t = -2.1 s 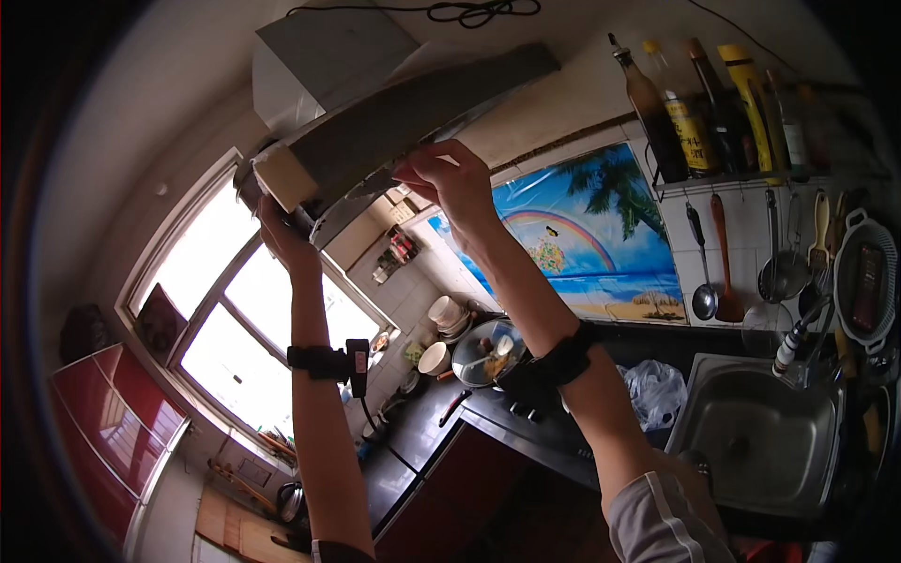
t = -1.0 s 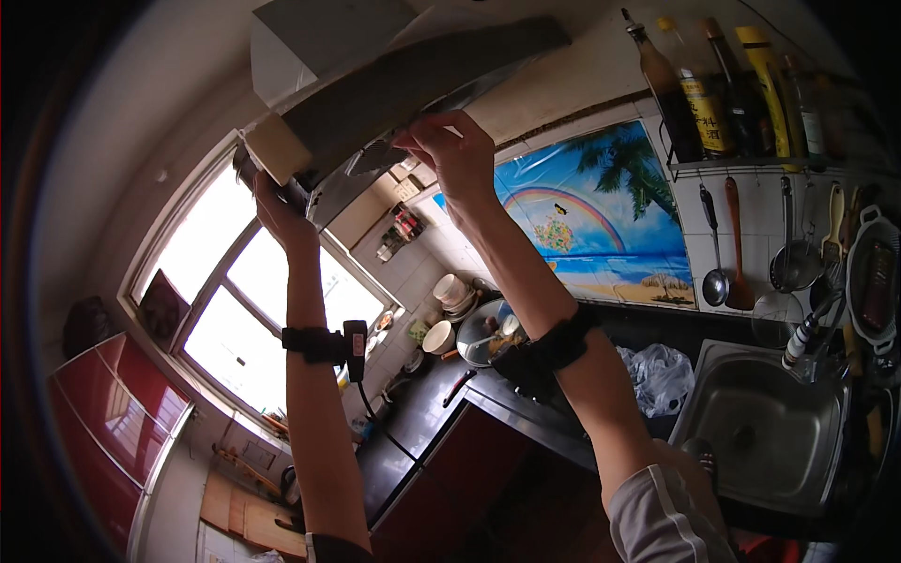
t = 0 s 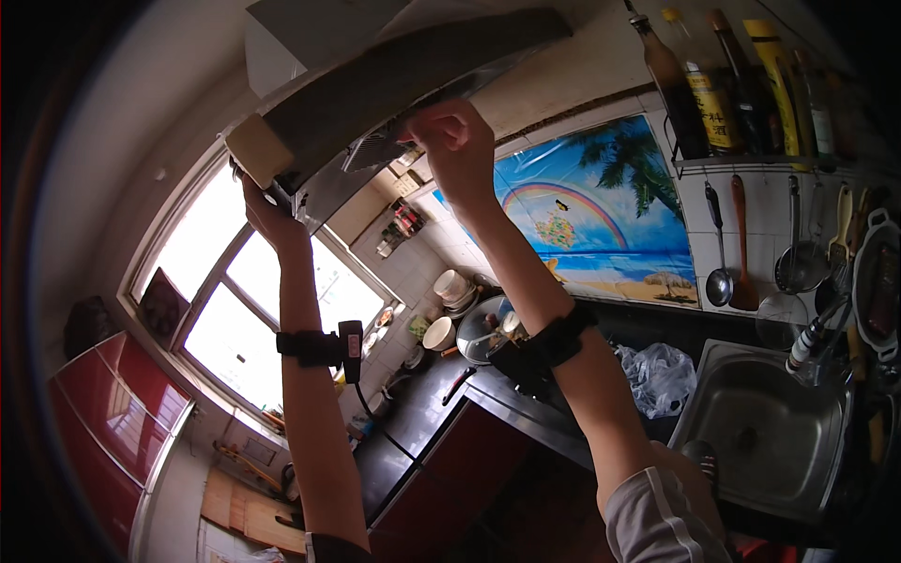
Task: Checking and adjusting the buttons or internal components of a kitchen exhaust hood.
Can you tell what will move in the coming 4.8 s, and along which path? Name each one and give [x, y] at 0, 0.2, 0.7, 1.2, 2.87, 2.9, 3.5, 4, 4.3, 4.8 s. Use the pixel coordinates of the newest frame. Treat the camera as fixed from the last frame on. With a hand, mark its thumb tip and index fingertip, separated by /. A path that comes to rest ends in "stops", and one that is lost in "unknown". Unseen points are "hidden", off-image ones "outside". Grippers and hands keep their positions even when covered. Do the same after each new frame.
small flat metal blade: [405, 127] [408, 124] [373, 156] [363, 152] [372, 151] [373, 149] [361, 151] [359, 152] [361, 151] [383, 157]
right hand: [406, 126]/[416, 123] [409, 132]/[423, 125] [375, 170]/[391, 167] [370, 168]/[380, 164] [373, 170]/[389, 167] [373, 170]/[389, 167] [367, 168]/[379, 162] [369, 164]/[376, 160] [373, 160]/[381, 154] [393, 158]/[396, 160]

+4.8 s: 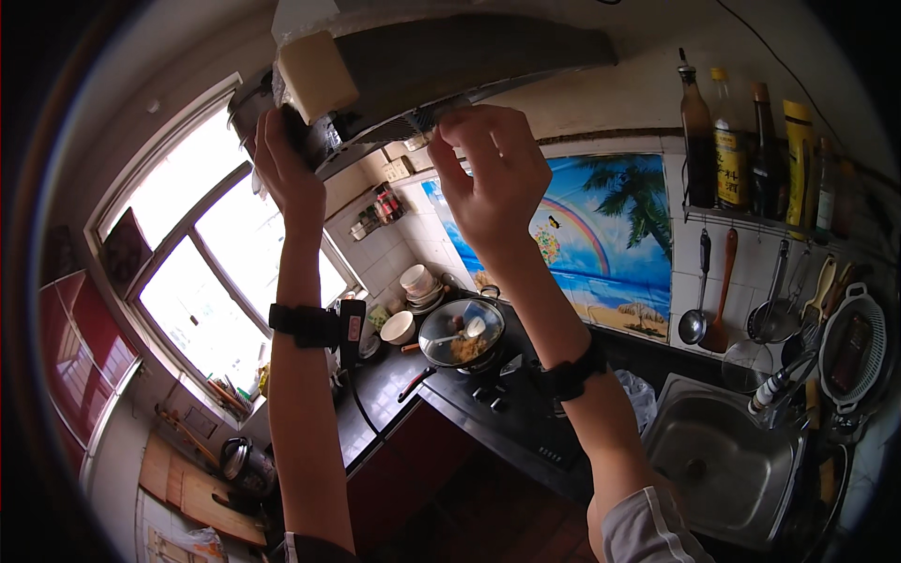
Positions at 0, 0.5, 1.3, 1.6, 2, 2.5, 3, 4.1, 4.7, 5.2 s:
small flat metal blade: [432, 129] [424, 125] [418, 112] [419, 111] [419, 112] [435, 109] [423, 114] [423, 113] [425, 111] [429, 121]
right hand: [440, 134]/[450, 137] [429, 137]/[440, 138] [425, 129]/[433, 126] [424, 128]/[434, 124] [424, 128]/[432, 121] [432, 132]/[448, 133] [421, 136]/[436, 138] [427, 130]/[439, 124] [429, 126]/[440, 124] [431, 132]/[444, 132]

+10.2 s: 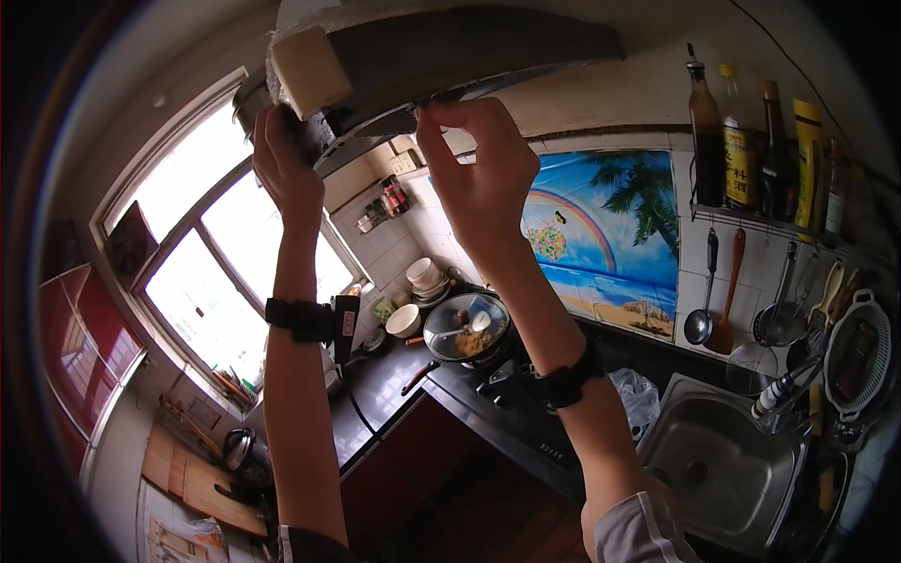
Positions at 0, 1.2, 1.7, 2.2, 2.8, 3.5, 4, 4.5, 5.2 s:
small flat metal blade: [418, 108] [438, 104] [430, 104] [423, 107] [424, 106] [429, 106] [424, 105] [428, 105] [432, 104]

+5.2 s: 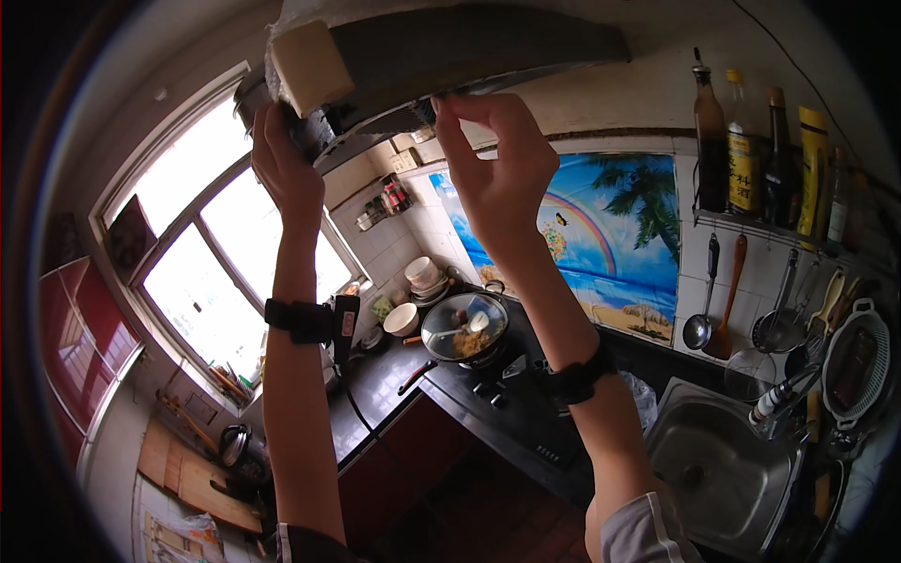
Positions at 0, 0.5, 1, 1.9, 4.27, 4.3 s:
small flat metal blade: [436, 101] [450, 105] [445, 99] [430, 104] [477, 114] [475, 115]
right hand: [441, 115]/[456, 112] [447, 123]/[466, 125] [444, 118]/[462, 120] [436, 118]/[450, 115] [492, 116]/[505, 109] [490, 116]/[505, 108]

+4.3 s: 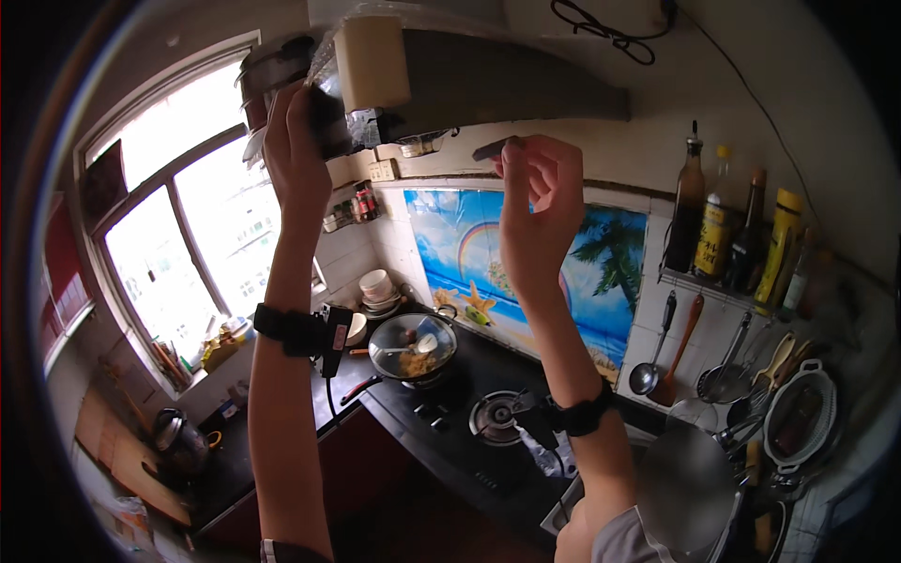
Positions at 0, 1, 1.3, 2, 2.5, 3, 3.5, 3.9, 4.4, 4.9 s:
small flat metal blade: [491, 149] [488, 140] [484, 144] [487, 147] [475, 142] [476, 143] [477, 145] [481, 148] [475, 147] [470, 135]
left hand: [294, 101]/[314, 89] [308, 97]/[318, 87] [312, 94]/[321, 87] [311, 95]/[319, 88] [309, 94]/[319, 87] [308, 95]/[318, 86] stops
right hand: [506, 153]/[520, 148] [502, 133]/[515, 118] [502, 131]/[511, 125] [503, 141]/[518, 130] [495, 129]/[516, 127] [496, 130]/[508, 132] [494, 130]/[504, 129] [495, 134]/[505, 128] [474, 154]/[497, 147] [463, 152]/[480, 150]

